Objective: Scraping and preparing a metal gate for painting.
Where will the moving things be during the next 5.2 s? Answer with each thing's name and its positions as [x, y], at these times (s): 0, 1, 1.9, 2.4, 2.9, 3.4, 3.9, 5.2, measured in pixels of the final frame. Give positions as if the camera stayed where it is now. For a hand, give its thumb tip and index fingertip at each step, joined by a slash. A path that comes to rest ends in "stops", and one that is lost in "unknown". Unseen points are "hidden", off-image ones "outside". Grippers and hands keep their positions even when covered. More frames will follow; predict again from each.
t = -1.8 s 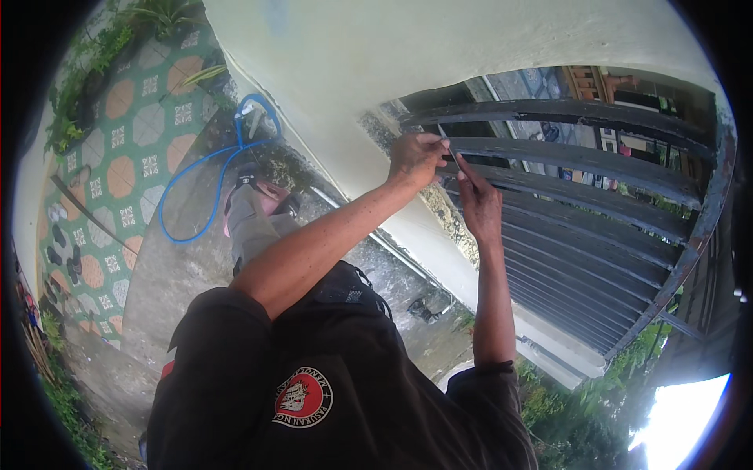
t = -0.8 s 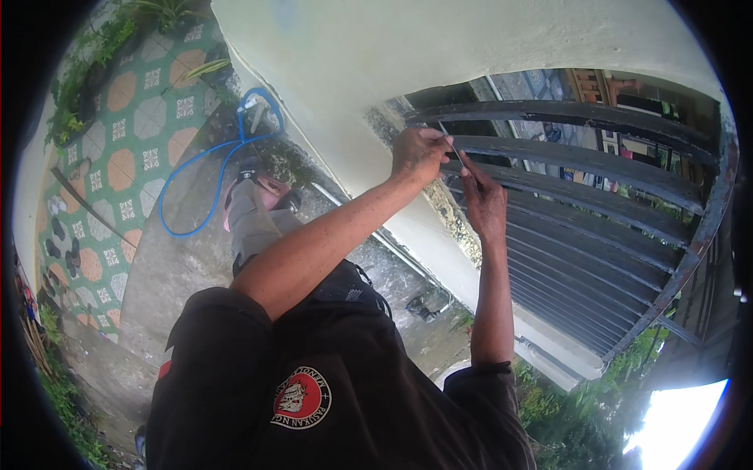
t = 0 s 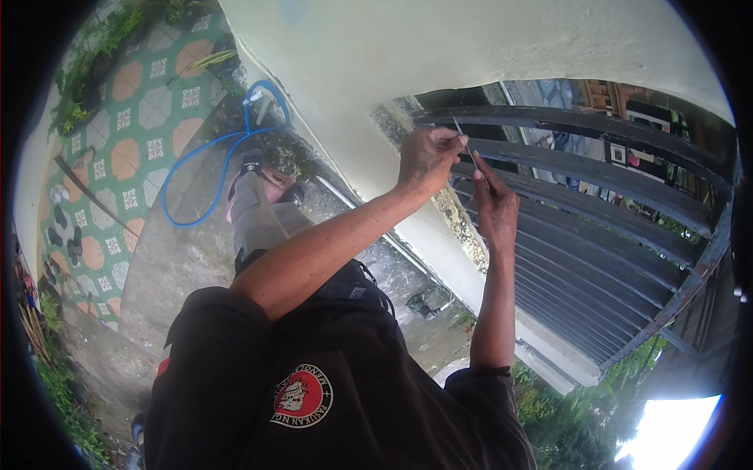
thin metal scraper blade: [469, 153] [460, 157] [460, 153] [459, 152] [455, 155] [438, 155] [424, 155] [429, 151]
left hand: [467, 140]/[460, 144] [463, 147]/[456, 150] [460, 144]/[453, 145] [458, 140]/[452, 143] [452, 142]/[447, 151] [435, 140]/[429, 144] [422, 137]/[416, 141] [425, 135]/[420, 142]
right hand: [472, 173]/[473, 154] [466, 180]/[469, 164] [469, 174]/[470, 159] [463, 172]/[465, 157] [461, 172]/[465, 156] [443, 172]/[445, 158] [430, 167]/[432, 153] [435, 164]/[437, 151]

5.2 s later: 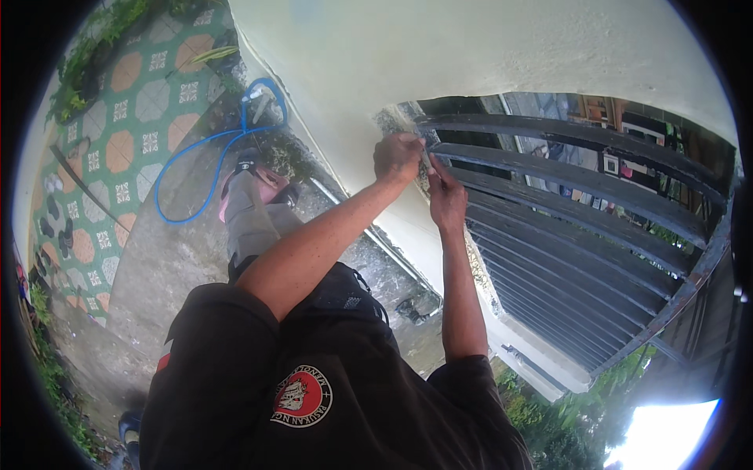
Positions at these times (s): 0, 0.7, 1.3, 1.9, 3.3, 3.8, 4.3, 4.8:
thin metal scraper blade: [426, 157] [419, 154] [449, 143] [456, 162] [437, 160] [437, 160] [441, 162] [432, 159]
left hand: [423, 141]/[417, 148] [419, 137]/[414, 140] [449, 142]/[444, 140] [448, 147]/[442, 150] [437, 146]/[431, 149] [435, 146]/[430, 149] [439, 143]/[439, 151] [431, 142]/[427, 148]
right hand: [432, 170]/[434, 158] [412, 178]/[419, 160] [428, 188]/[441, 167] [456, 181]/[457, 168] [442, 176]/[445, 163] [442, 178]/[445, 166] [448, 178]/[450, 166] [438, 176]/[441, 164]

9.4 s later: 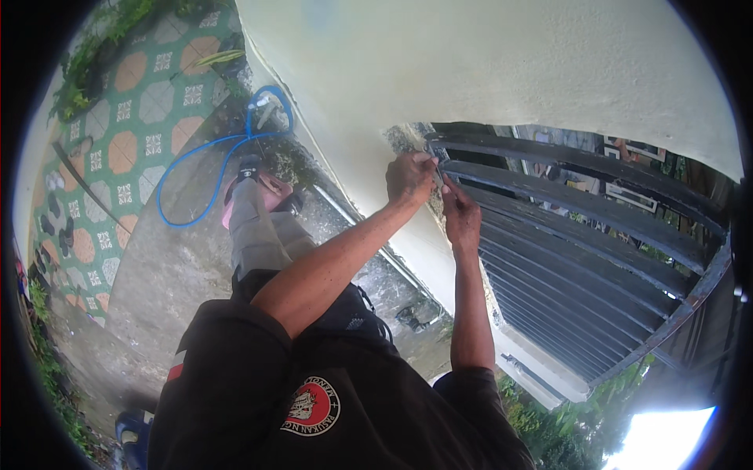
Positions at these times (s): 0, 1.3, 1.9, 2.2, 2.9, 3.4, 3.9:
thin metal scraper blade: [439, 175] [431, 171] [422, 166] [427, 172] [436, 170] stops
left hand: [434, 158]/[434, 167] [427, 148]/[425, 153] [424, 154]/[416, 149] [423, 161]/[417, 153] [434, 156]/[430, 170] stops
right hand: [443, 189]/[446, 179] [437, 178]/[439, 168] [425, 175]/[426, 168] [423, 175]/[422, 168] [441, 181]/[442, 172] stops

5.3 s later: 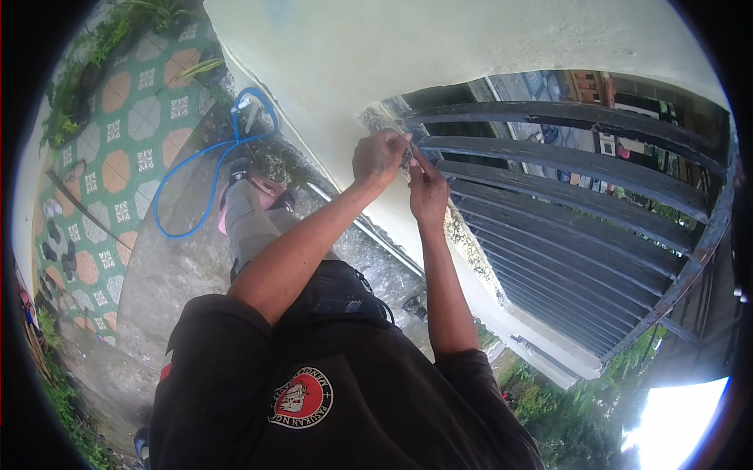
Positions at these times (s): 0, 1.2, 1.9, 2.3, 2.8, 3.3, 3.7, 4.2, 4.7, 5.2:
thin metal scraper blade: [411, 152] [432, 151] [446, 150] [457, 152] [425, 158] [400, 149] [381, 157] [373, 158] [367, 142] [377, 128]
left hand: [406, 137]/[396, 150] [437, 140]/[427, 149] [446, 141]/[437, 150] [456, 140]/[445, 148] [425, 141]/[417, 155] [401, 142]/[397, 148] [389, 137]/[388, 141] [386, 128]/[378, 129] [370, 128]/[365, 133] [371, 126]/[367, 130]
right hand: [409, 158]/[412, 149] [441, 166]/[446, 155] [452, 168]/[457, 156] [459, 170]/[464, 157] [433, 175]/[436, 160] [394, 162]/[399, 147] [377, 150]/[381, 141] [385, 145]/[373, 131] [358, 146]/[374, 135] [360, 142]/[379, 127]

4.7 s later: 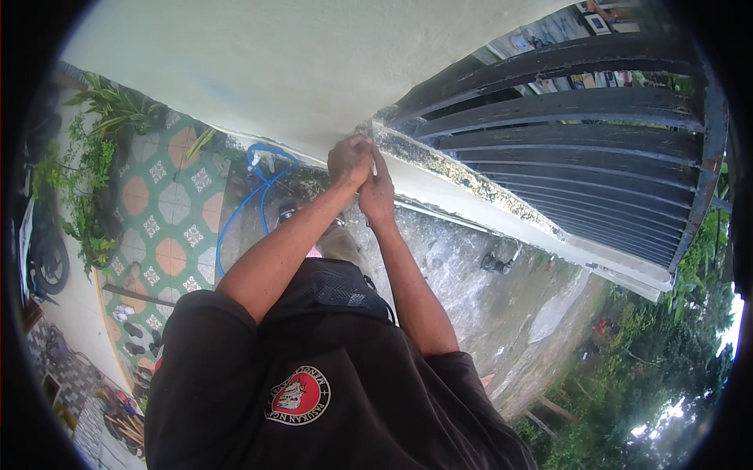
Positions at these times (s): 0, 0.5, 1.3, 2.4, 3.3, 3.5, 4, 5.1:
thin metal scraper blade: [372, 153] [375, 136] [379, 156] [378, 147] [361, 165] [351, 166] [336, 149] [349, 146]
left hand: [368, 140]/[367, 143] [368, 136]/[368, 140] [374, 145]/[373, 153] [374, 138]/[377, 144] [369, 139]/[366, 151] [362, 137]/[358, 149] [347, 129]/[346, 141] [348, 135]/[352, 145]
right hand: [364, 163]/[374, 144] [365, 157]/[376, 135] [372, 166]/[382, 144] [367, 154]/[382, 137] [363, 158]/[363, 142] [359, 153]/[358, 136] [350, 141]/[351, 126] [352, 150]/[354, 137]

